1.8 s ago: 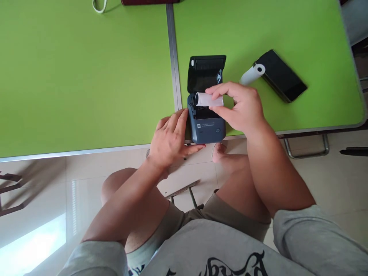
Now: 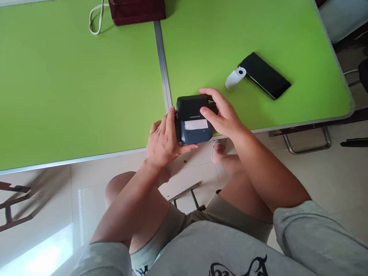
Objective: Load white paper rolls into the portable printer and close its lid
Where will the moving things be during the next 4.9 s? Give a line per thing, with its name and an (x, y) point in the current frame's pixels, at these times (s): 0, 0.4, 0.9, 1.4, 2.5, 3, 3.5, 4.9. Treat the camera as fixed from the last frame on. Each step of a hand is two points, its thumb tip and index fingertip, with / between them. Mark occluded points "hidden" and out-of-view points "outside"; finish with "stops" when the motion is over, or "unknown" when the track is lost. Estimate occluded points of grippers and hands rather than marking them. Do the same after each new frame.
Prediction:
white paper roll with wide black core: (196, 124) (196, 124) (196, 124) (196, 124) (196, 117) (251, 77) (225, 94) (221, 89)
white paper roll with narrow core: (236, 77) (236, 77) (236, 77) (236, 77) (236, 77) (236, 77) (236, 77) (250, 74)
right hand: (199, 110)/(196, 94) (205, 104)/(203, 96) (206, 104)/(202, 93) (197, 118)/(200, 90) (199, 114)/(191, 108) (252, 74)/(231, 61) (214, 97)/(221, 94) (235, 83)/(258, 47)

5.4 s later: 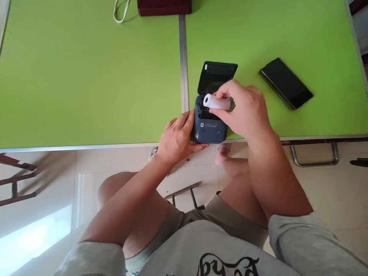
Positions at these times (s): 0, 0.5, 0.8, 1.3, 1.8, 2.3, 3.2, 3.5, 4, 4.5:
white paper roll with narrow core: (217, 102) (207, 115) (212, 120) (211, 126) (213, 125) (213, 125) (213, 125) (213, 125) (213, 125) (212, 117)
left hand: (209, 145)/(195, 109) (208, 144)/(204, 114) (208, 144)/(205, 122) (208, 144)/(204, 120) (214, 147)/(199, 106) (214, 147)/(201, 107) (214, 148)/(197, 109) (214, 147)/(198, 107) (211, 148)/(197, 108) (216, 149)/(197, 110)
right hand: (211, 110)/(211, 100) (209, 122)/(214, 127) (234, 88)/(234, 68) (226, 88)/(239, 98) (221, 112)/(233, 116) (223, 111)/(235, 122) (216, 118)/(236, 137) (221, 122)/(238, 138) (238, 95)/(236, 109) (217, 112)/(207, 104)

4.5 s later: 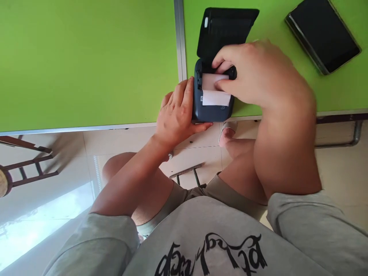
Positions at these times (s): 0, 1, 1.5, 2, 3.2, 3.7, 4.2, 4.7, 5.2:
white paper roll with wide black core: (258, 49) (258, 49) (258, 49) (258, 49) (238, 57) (237, 48) (219, 75) (218, 68) (213, 81)
white paper roll with narrow core: (216, 87) (342, 13) (301, 33) (323, 18) stops
left hand: (219, 127)/(198, 80) (216, 123)/(190, 77) (217, 123)/(190, 77) (214, 124)/(193, 77) (218, 126)/(194, 78) (240, 86)/(215, 48) (222, 80)/(208, 63) (213, 98)/(199, 43) (204, 77)/(198, 45)
right hand: (222, 80)/(210, 71) (298, 25)/(312, 24) (271, 61)/(294, 31) (240, 65)/(259, 30) (233, 49)/(234, 37) (256, 23)/(245, 25) (215, 88)/(217, 67) (219, 75)/(222, 64) (221, 89)/(222, 90)

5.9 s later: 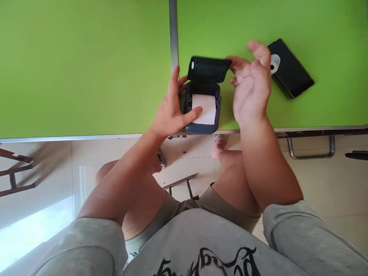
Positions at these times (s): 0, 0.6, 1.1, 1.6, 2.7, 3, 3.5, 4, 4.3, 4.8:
dark blue portable printer: (202, 103) (202, 106) (203, 107) (204, 110) (207, 113) (206, 112) (205, 112) (204, 108) (202, 103) (200, 105)
white paper roll with wide black core: (204, 108) (202, 116) stops
left hand: (198, 115)/(181, 64) (198, 101)/(193, 80) (199, 103)/(194, 80) (201, 106)/(195, 84) (203, 109)/(196, 88) (202, 110)/(196, 88) (202, 105)/(195, 87) (201, 101)/(193, 82) (198, 100)/(191, 80) (202, 138)/(184, 94)
right hand: (245, 65)/(243, 48) (203, 102)/(202, 84) (201, 105)/(204, 82) (205, 100)/(205, 87) (212, 100)/(208, 86) (210, 101)/(206, 86) (212, 101)/(206, 86) (207, 97)/(204, 84) (207, 90)/(203, 79) (212, 80)/(208, 84)

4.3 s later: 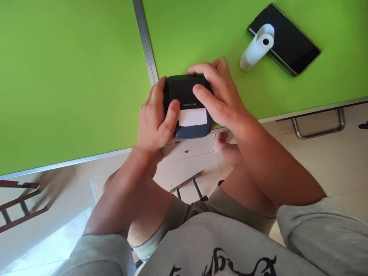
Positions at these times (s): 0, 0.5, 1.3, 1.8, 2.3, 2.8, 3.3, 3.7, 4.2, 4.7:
white paper roll with wide black core: (193, 117) (193, 117) (193, 117) (193, 117) (189, 107) (225, 57) (217, 67) (217, 63) stops
white paper roll with narrow core: (257, 48) (257, 48) (257, 48) (257, 48) (257, 48) (257, 48) (257, 48) (257, 48) (243, 60) (245, 62)
left hand: (182, 105)/(173, 80) (197, 145)/(168, 97) (197, 144)/(170, 99) (197, 144)/(167, 97) (197, 143)/(167, 99) (196, 143)/(167, 99) (197, 142)/(167, 99) (196, 141)/(167, 99) (197, 142)/(167, 98) (198, 144)/(167, 99)
right hand: (193, 89)/(187, 76) (196, 76)/(194, 80) (193, 103)/(192, 76) (193, 60)/(198, 58) (196, 97)/(185, 90) (227, 52)/(219, 48) (207, 77)/(215, 68) (219, 74)/(223, 47) (240, 68)/(244, 35) (237, 69)/(237, 43)

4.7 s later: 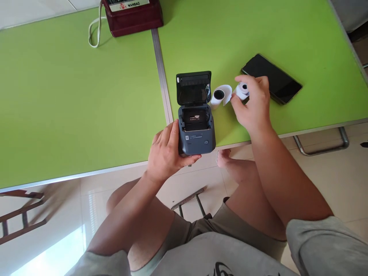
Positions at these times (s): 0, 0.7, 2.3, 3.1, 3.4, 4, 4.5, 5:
white paper roll with narrow core: (242, 90) (246, 76) (200, 130) (200, 136) stops
left hand: (203, 158)/(178, 120) (204, 159)/(179, 119) (202, 160)/(196, 132) (207, 162)/(190, 121) (208, 162)/(190, 122) (211, 162)/(191, 122) (210, 166)/(183, 121) (208, 160)/(184, 120)
right hand: (235, 97)/(234, 79) (242, 88)/(255, 58) (209, 91)/(210, 70) (203, 118)/(224, 131) (201, 119)/(223, 129) (202, 114)/(222, 134) (200, 119)/(225, 133) (201, 119)/(224, 131)

